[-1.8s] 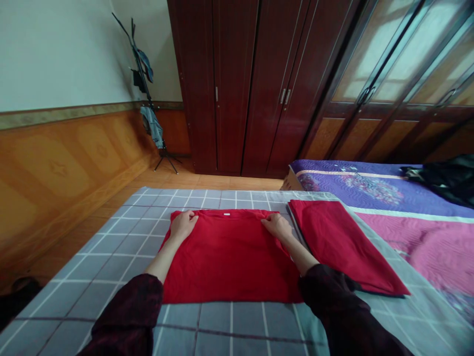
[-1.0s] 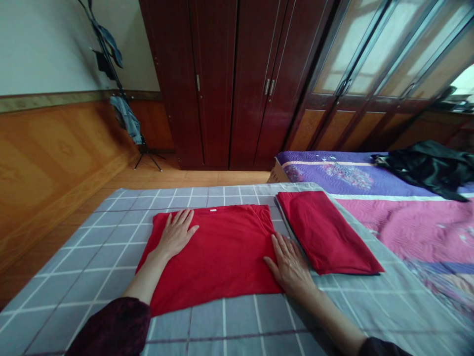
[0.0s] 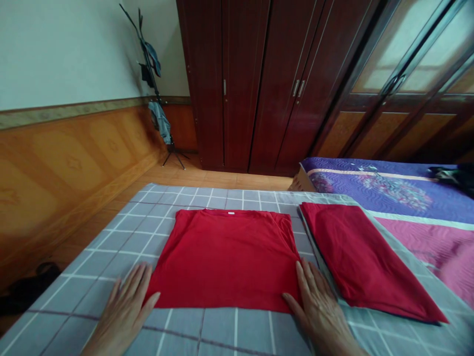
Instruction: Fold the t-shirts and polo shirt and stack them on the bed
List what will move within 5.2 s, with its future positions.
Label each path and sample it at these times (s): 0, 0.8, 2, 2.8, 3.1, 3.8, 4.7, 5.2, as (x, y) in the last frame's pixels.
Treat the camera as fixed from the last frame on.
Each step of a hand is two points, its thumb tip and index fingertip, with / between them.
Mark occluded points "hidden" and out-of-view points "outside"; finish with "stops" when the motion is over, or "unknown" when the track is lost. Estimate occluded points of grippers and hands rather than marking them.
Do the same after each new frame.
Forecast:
red t-shirt: (228, 257) (228, 257) (228, 257) (212, 254) (198, 247) (195, 253) (238, 280) (236, 275)
left hand: (155, 292)/(154, 264) (194, 225)/(195, 210) outside/(253, 313) (210, 274)/(217, 255) (163, 278)/(172, 270) (150, 285)/(144, 272) (186, 251)/(187, 252) (182, 244)/(182, 247)
right hand: (285, 289)/(296, 258) (249, 233)/(255, 216) (298, 281)/(306, 262) (231, 229)/(229, 224) (166, 260)/(168, 244) (222, 297)/(216, 303) outside/(235, 350) (228, 355)/(228, 351)

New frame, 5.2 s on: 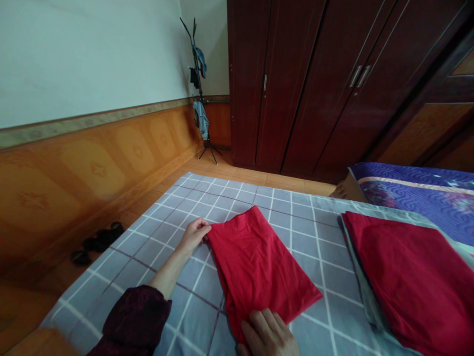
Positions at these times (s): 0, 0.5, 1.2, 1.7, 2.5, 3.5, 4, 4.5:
left hand: (212, 227)/(211, 230) (218, 234)/(219, 232) (209, 229)/(214, 225) (232, 244)/(233, 224) (235, 299)/(242, 264) (269, 243)/(278, 231) (248, 241)/(254, 226) unknown
right hand: (243, 335)/(244, 332) (244, 332)/(245, 334) (236, 348)/(241, 335) outside/(243, 341) (278, 322)/(275, 328) (259, 300)/(267, 262) (260, 301)/(268, 263) (306, 285)/(306, 285)

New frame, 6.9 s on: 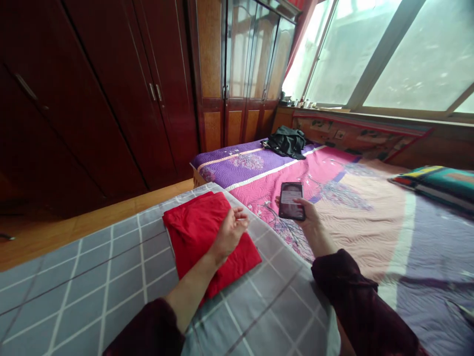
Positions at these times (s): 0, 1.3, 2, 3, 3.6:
smartphone: (291, 201) (253, 213) (249, 217) stops
left hand: (248, 219)/(244, 210) (220, 248)/(220, 234) stops
right hand: (293, 201)/(284, 195) (250, 219)/(249, 212) (251, 214)/(247, 211) (251, 219)/(247, 208) (251, 219)/(247, 208)

